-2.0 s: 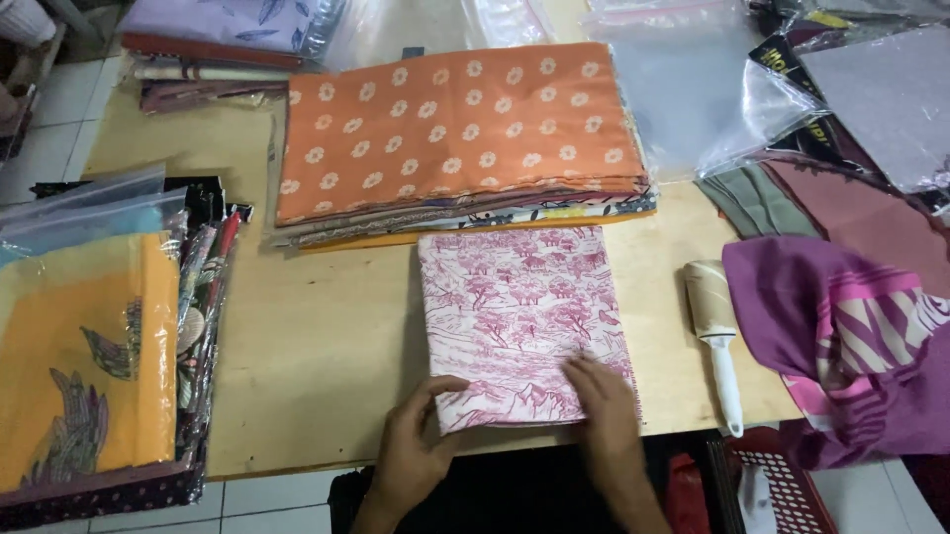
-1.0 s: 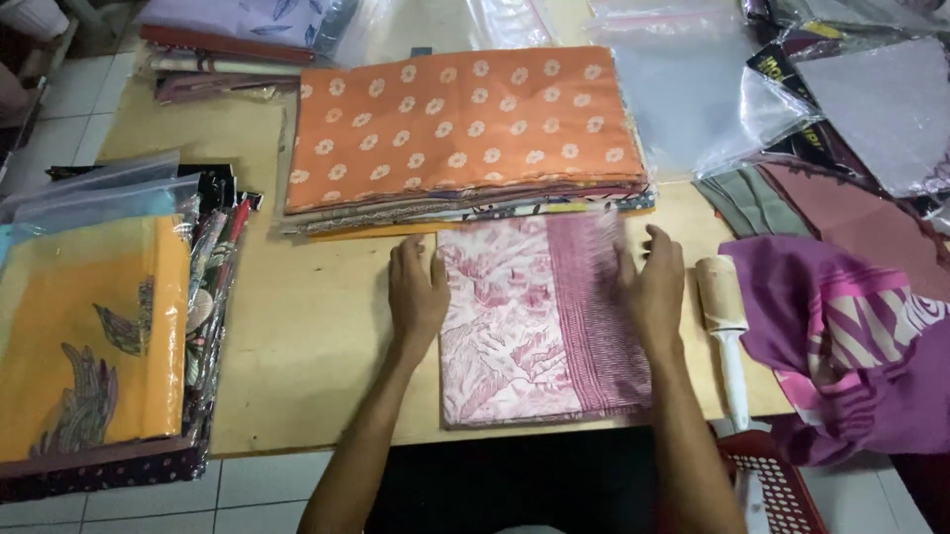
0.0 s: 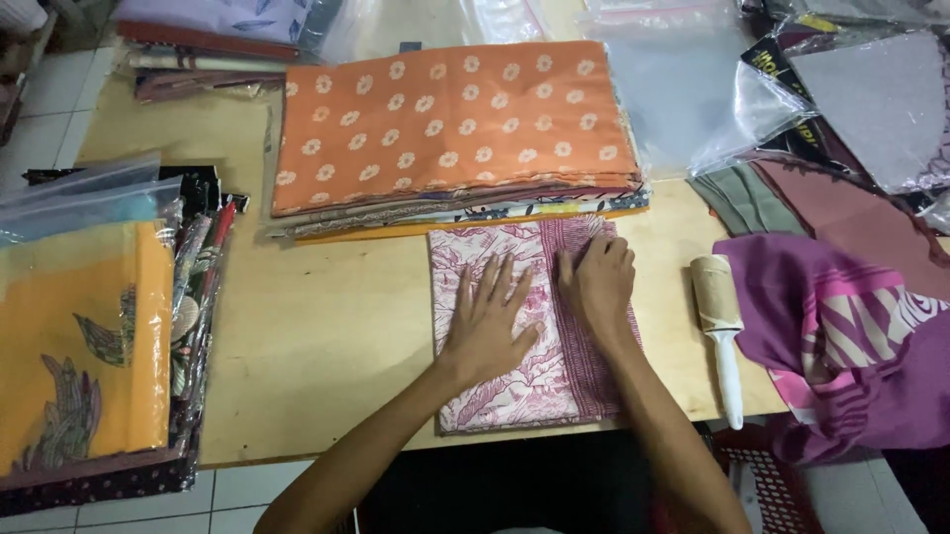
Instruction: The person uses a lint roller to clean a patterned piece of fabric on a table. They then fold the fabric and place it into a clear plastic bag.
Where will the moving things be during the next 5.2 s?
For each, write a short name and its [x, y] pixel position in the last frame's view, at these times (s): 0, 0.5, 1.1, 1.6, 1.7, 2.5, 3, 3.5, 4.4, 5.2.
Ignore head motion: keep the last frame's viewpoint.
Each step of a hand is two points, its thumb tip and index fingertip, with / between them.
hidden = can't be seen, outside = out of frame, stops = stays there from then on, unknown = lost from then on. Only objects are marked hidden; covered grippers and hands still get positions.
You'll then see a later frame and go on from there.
lint roller with white handle: [721, 331] [721, 331] [721, 331] [721, 331] [721, 331] [721, 331] [721, 331] [721, 331] [743, 324] [490, 357]
left hand: [542, 323]/[531, 272] [546, 325]/[541, 276] [549, 319]/[553, 278] [572, 300]/[570, 254] [576, 296]/[570, 247] [597, 291]/[591, 240] [602, 347]/[600, 295] [600, 388]/[606, 336] [609, 432]/[635, 405] [506, 425]/[511, 384]
right hand: [561, 259]/[599, 240] [570, 237]/[587, 238] [579, 278]/[599, 278] [603, 341]/[623, 311] [611, 340]/[631, 317] [561, 395]/[582, 343] [569, 404]/[605, 355] [703, 368]/[731, 351] [737, 343]/[746, 329] [506, 372]/[493, 339]

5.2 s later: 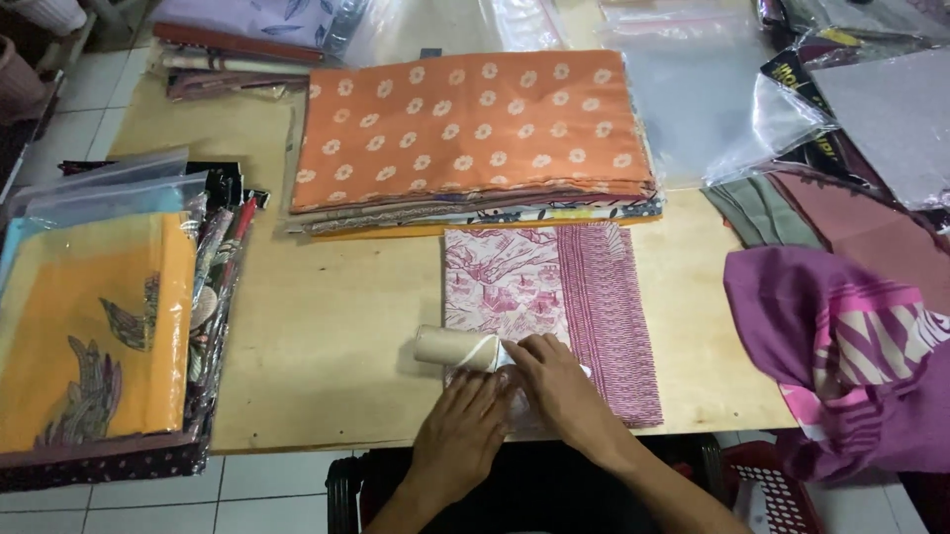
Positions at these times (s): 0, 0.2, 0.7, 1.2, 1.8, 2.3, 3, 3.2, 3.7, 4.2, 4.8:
lint roller with white handle: [496, 353] [496, 344] [499, 270] [506, 245] [486, 303] [483, 388] [511, 441] [518, 452] [524, 442] [639, 438] [565, 438]
left hand: [510, 425]/[517, 385] [512, 426]/[524, 388] [511, 427]/[523, 381] [510, 448]/[521, 396] [472, 249]/[473, 243] [472, 240]/[473, 243] [444, 320]/[449, 309] [431, 345]/[446, 329] [508, 394]/[498, 332] [520, 406]/[517, 346] [527, 383]/[531, 331]
right hand: [513, 373]/[501, 340] [515, 369]/[507, 335] [531, 290]/[512, 271] [524, 267]/[516, 235] [514, 319]/[509, 316] [518, 408]/[504, 385] [528, 455]/[529, 425] [528, 477]/[530, 458] [517, 474]/[540, 481] [625, 476]/[636, 465] [547, 458]/[570, 465]

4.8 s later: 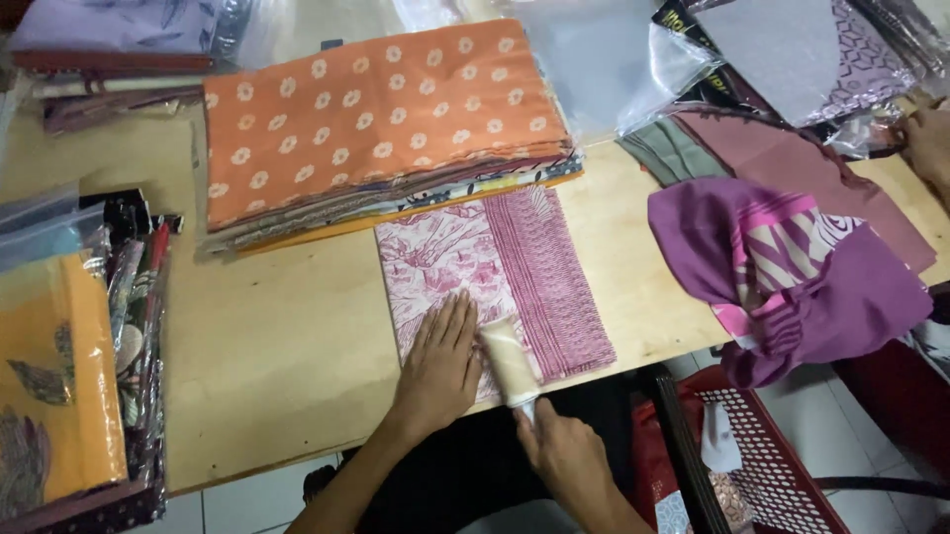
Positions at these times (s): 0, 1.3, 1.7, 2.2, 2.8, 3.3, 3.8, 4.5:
lint roller with white handle: [522, 396] [574, 308] [576, 261] [577, 204] [558, 281] [556, 215] [489, 280] [558, 245]
left hand: [480, 354]/[475, 303] [559, 376]/[575, 336] [567, 379]/[591, 346] [568, 382]/[594, 348] [571, 388]/[593, 358] [569, 392]/[596, 356] [436, 273]/[427, 243] [453, 275]/[427, 233]
right hand: [516, 421]/[540, 422] [585, 324]/[578, 295] [595, 282]/[578, 249] [580, 217]/[582, 219] [572, 299]/[558, 271] [567, 227]/[554, 206] [497, 303]/[509, 293] [557, 269]/[572, 262]

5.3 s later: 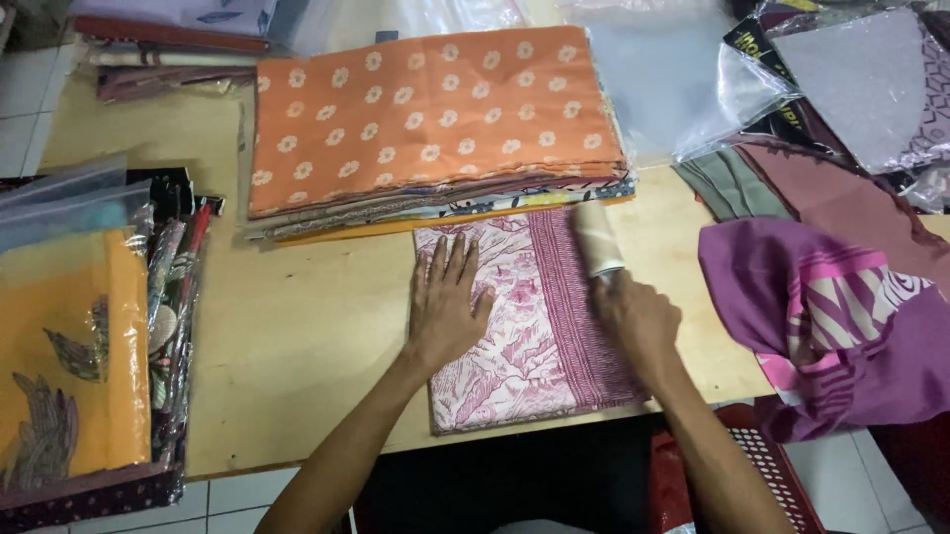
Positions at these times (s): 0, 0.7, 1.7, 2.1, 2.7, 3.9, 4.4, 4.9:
lint roller with white handle: [607, 270] [567, 266] [705, 257] stops
clear plastic bag: hidden hidden hidden hidden hidden [672, 81] [676, 75] [708, 75]
left hand: [489, 294]/[477, 246] [487, 293]/[472, 246] [506, 442]/[509, 373] [454, 437]/[470, 406] [565, 324]/[566, 313] [639, 117]/[639, 97] [648, 110]/[650, 91] [653, 89]/[635, 85]
right hand: [594, 286]/[616, 298] [557, 285]/[575, 295] [542, 409]/[547, 348] [540, 412]/[547, 348] [638, 394]/[632, 355] [710, 115]/[737, 101] [750, 117]/[761, 89] [795, 8]/outside

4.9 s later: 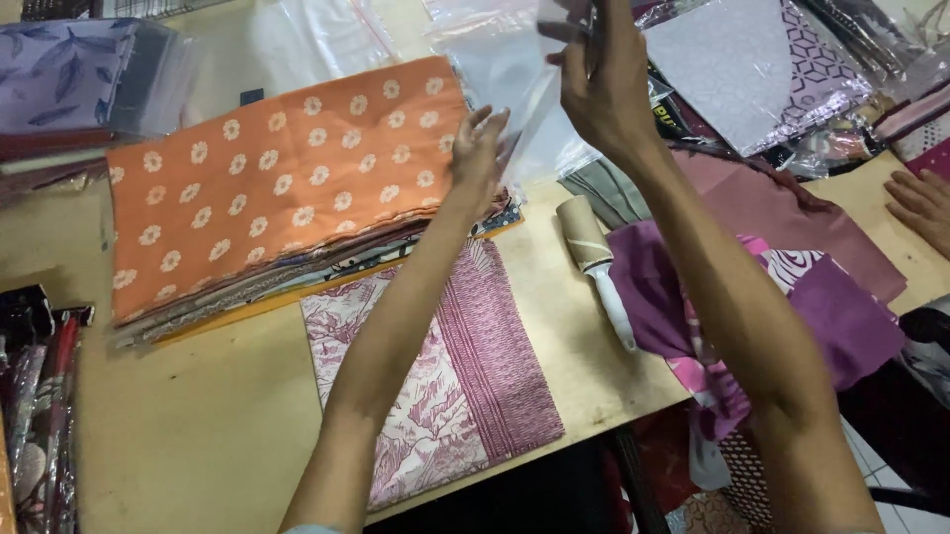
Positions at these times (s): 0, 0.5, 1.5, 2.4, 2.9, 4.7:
clear plastic bag: [542, 96] [610, 322] [305, 329] [318, 389] [240, 442] [260, 341]
left hand: [506, 112]/[495, 108] [427, 250]/[412, 175] [341, 383]/[348, 384] [350, 434]/[413, 426] [314, 429]/[308, 409] [307, 321]/[248, 291]
right hand: [580, 30]/[568, 11] [670, 226]/[666, 213] [398, 418]/[376, 382] [370, 391]/[367, 390] [313, 468]/[290, 467] [352, 350]/[364, 304]

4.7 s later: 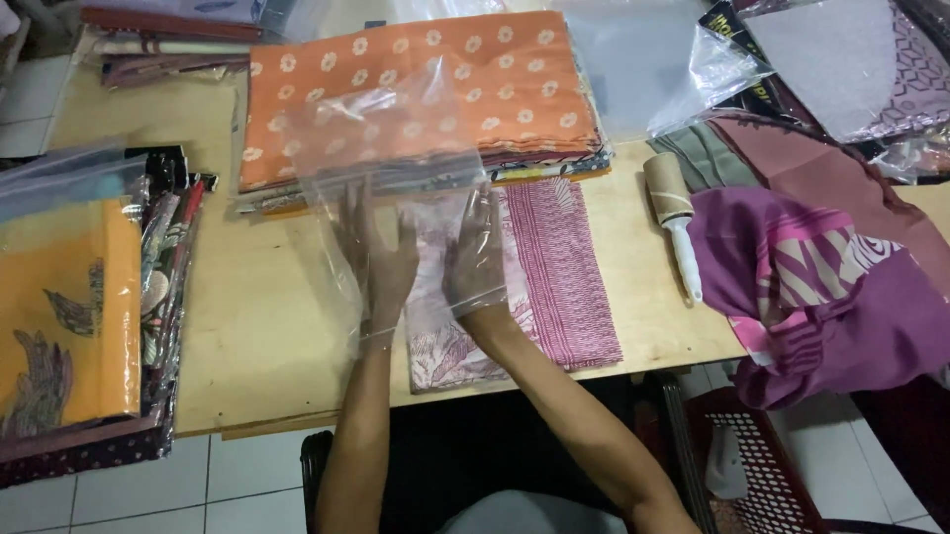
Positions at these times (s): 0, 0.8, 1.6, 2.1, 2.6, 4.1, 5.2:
pink and white patterned fabric: [508, 282] [508, 282] [508, 282] [508, 282] [510, 283] [559, 303] [539, 300]
clear plastic bag: [393, 200] [407, 206] [400, 217] [281, 197] [296, 200] stops
left hand: [412, 213]/[370, 175] [397, 233]/[375, 190] [409, 244]/[367, 201] [353, 272]/[332, 224] [442, 403]/[442, 348] [454, 259]/[450, 258] [700, 429]/[779, 403]
right hand: [454, 238]/[475, 197] [435, 224]/[467, 185] [412, 263]/[405, 213] [474, 382]/[468, 318] [464, 398]/[457, 333] [601, 189]/[609, 200] [578, 214]/[606, 175]

